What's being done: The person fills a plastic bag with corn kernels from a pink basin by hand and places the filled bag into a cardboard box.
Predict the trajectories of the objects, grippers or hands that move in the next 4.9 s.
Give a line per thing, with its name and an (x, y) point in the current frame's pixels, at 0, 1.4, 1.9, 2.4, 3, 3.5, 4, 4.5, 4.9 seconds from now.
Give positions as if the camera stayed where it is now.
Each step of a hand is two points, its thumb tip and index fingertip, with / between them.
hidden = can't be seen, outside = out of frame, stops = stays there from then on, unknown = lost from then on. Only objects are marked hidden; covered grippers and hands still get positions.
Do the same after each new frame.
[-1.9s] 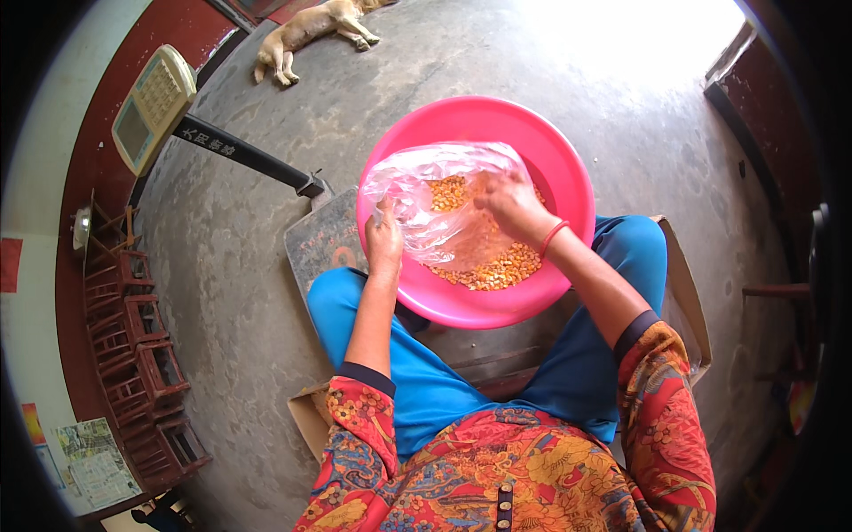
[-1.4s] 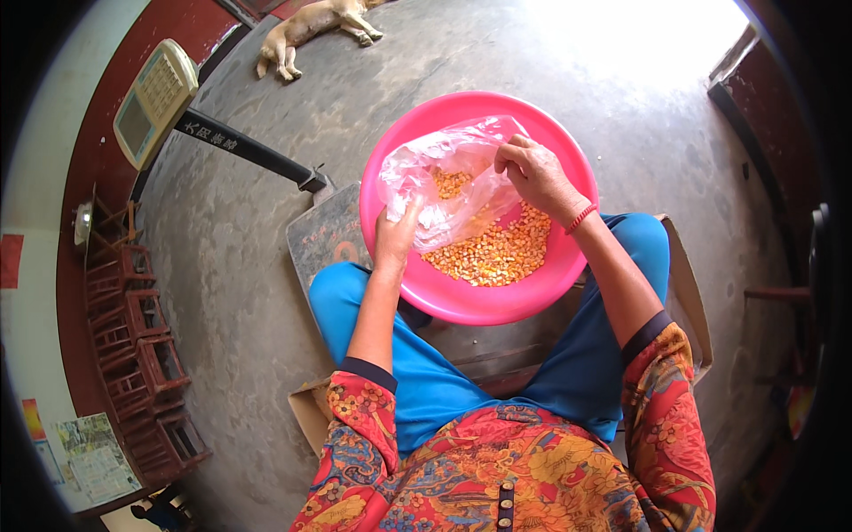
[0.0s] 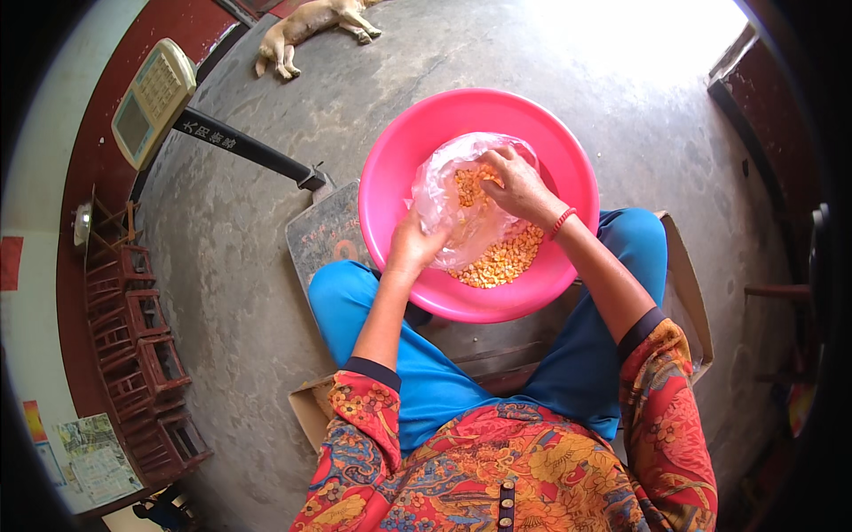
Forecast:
clear plastic bag: (466, 197) (462, 203) (462, 203) (467, 201) (465, 197) (439, 186) (427, 193) (447, 174) (465, 191)
left hand: (449, 229)/(433, 204) (441, 229)/(424, 222) (432, 209)/(427, 207) (443, 227)/(432, 208) (432, 199)/(429, 195) (405, 186)/(391, 154) (412, 196)/(391, 155) (423, 190)/(423, 171) (440, 190)/(443, 188)
right hand: (482, 168)/(481, 153) (492, 182)/(486, 179) (498, 256)/(502, 239) (501, 272)/(496, 271) (496, 188)/(513, 199) (494, 194)/(495, 205) (451, 290)/(434, 282) (445, 215)/(433, 201) (441, 268)/(433, 257)

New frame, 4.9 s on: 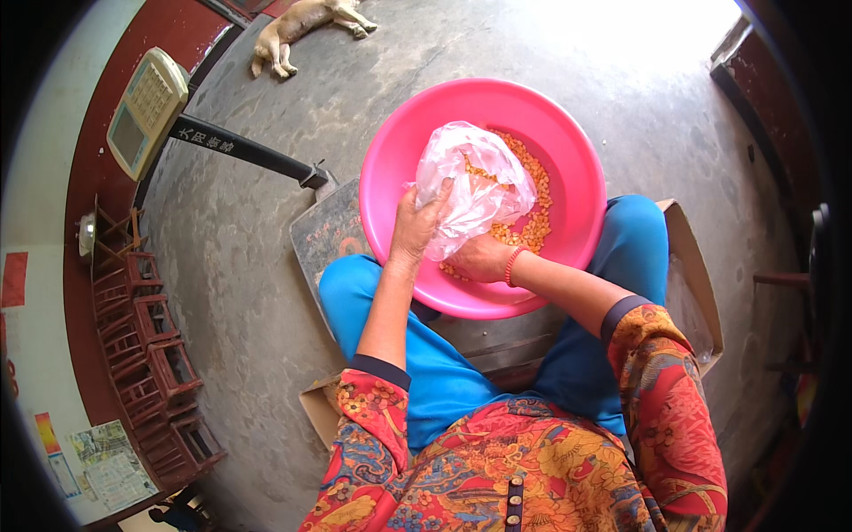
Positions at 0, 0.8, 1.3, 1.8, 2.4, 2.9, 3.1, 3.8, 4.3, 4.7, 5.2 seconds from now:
left hand: (446, 184)/(449, 182) (449, 195)/(448, 208) (442, 189)/(448, 202) (446, 191)/(449, 203) (449, 197)/(449, 205) (445, 191)/(448, 204) (444, 194)/(445, 206) (448, 196)/(446, 207) (446, 200)/(438, 209) (447, 202)/(437, 207) (469, 233)/(428, 191)
right hand: (449, 263)/(441, 252) (472, 186)/(465, 179) (512, 245)/(504, 232) (495, 275)/(496, 268) (481, 202)/(475, 200) (493, 263)/(471, 246) (472, 270)/(456, 254) (499, 220)/(492, 219) (521, 239)/(518, 237) (499, 269)/(497, 269) (502, 196)/(491, 190)

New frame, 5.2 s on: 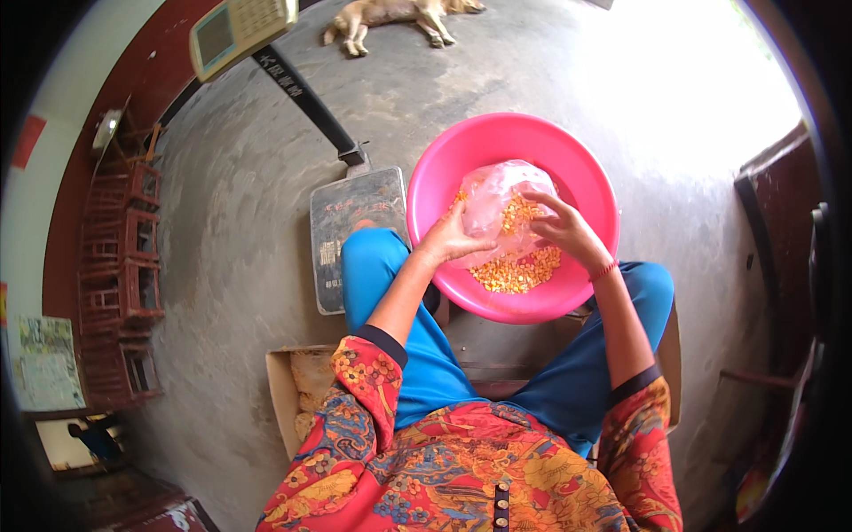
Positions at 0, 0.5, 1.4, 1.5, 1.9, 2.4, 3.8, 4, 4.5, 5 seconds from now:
clear plastic bag: (503, 207) (504, 213) (528, 210) (532, 211) (491, 208) (490, 207) (521, 218) (503, 221) (530, 222) (504, 267)
left hand: (492, 246)/(467, 199) (485, 218)/(488, 212) (501, 239)/(488, 232) (520, 262)/(502, 243) (479, 264)/(466, 251) (473, 263)/(460, 250) (431, 240)/(425, 212) (424, 233)/(412, 205) (497, 251)/(493, 217) (504, 273)/(503, 239)
right hand: (536, 221)/(528, 214) (548, 227)/(547, 224) (521, 265)/(519, 261) (526, 251)/(524, 246) (486, 269)/(484, 263) (486, 276)/(484, 267) (608, 226)/(599, 202) (594, 229)/(585, 197) (587, 217)/(580, 214) (530, 267)/(517, 246)

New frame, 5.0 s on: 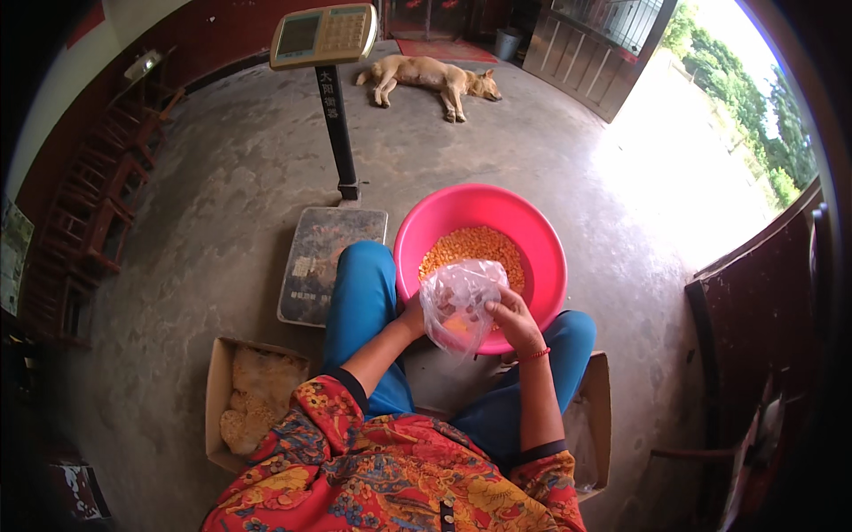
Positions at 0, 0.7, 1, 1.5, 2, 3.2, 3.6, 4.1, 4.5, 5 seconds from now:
clear plastic bag: (462, 305) (504, 272) (459, 300) (474, 295) (490, 290) (470, 312) (470, 297) (482, 326) (481, 325) (477, 316)
left hand: (459, 312)/(464, 286) (471, 308)/(474, 278) (459, 313)/(463, 288) (461, 319)/(462, 293) (457, 318)/(461, 289) (443, 268)/(449, 264) (449, 257)/(446, 247) (464, 307)/(469, 300) (495, 302)/(482, 307) (478, 277)/(495, 267)
right hand: (486, 304)/(478, 287) (498, 298)/(501, 283) (463, 320)/(461, 295) (504, 291)/(501, 286) (554, 278)/(536, 267) (494, 316)/(492, 302) (476, 320)/(466, 310) (510, 245)/(501, 253) (498, 260)/(504, 239) (489, 257)/(484, 259)

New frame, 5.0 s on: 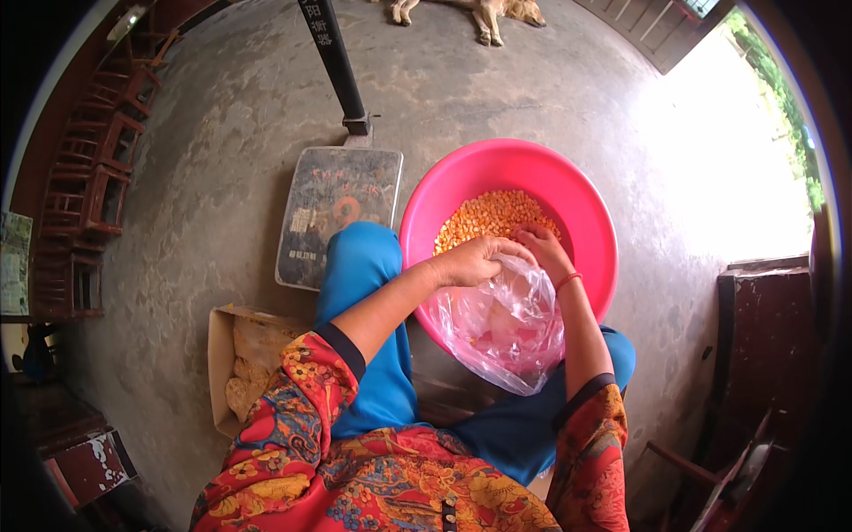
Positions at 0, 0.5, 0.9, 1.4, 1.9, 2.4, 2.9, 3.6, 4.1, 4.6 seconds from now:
clear plastic bag: (501, 319) (496, 291) (502, 320) (490, 333) (504, 320) (503, 309) (494, 337) (501, 333) (506, 319) (500, 339)
left hand: (509, 270)/(532, 258) (487, 241)/(482, 239) (511, 287)/(499, 281) (494, 312)/(489, 297) (496, 281)/(486, 279) (495, 283)/(481, 279) (496, 317)/(492, 310) (501, 307)/(493, 304) (494, 279)/(484, 278) (500, 320)/(493, 313)
right hand: (524, 228)/(517, 227) (513, 274)/(509, 282) (529, 225)/(522, 219) (467, 239)/(471, 215) (507, 222)/(504, 224) (513, 276)/(506, 271) (459, 260)/(454, 232) (493, 244)/(486, 246) (506, 298)/(503, 299) (463, 251)/(467, 242)

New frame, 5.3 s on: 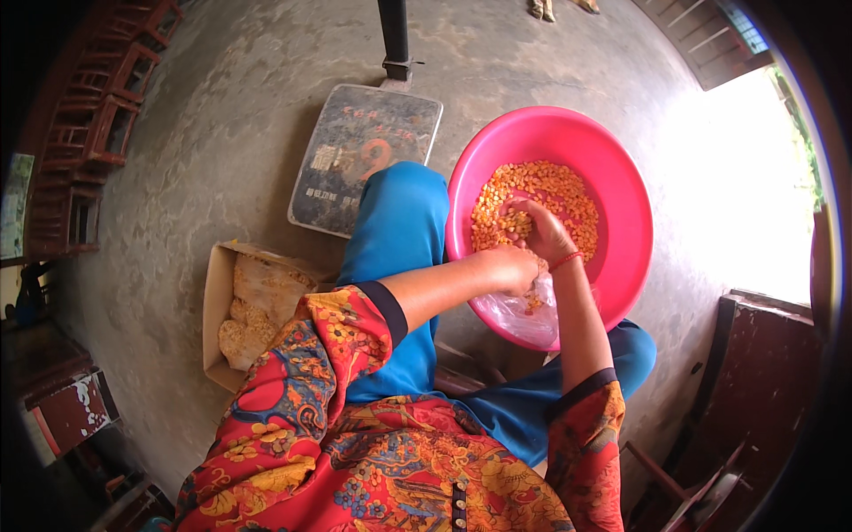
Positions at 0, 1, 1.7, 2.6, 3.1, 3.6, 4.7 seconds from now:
clear plastic bag: (523, 311) (546, 246) (542, 234) (473, 138) (317, 87) (322, 143) (630, 356)
left hand: (526, 282)/(525, 278) (524, 185)/(533, 174) (516, 186)/(533, 171) (486, 115)/(496, 125) (336, 76)/(341, 73) (301, 131)/(296, 131) unknown
right hand: (520, 203)/(508, 207) (604, 248)/(600, 240) (553, 222)/(554, 207) (595, 232)/(589, 225) (577, 239)/(572, 231) (573, 236)/(568, 228) (574, 244)/(567, 237)

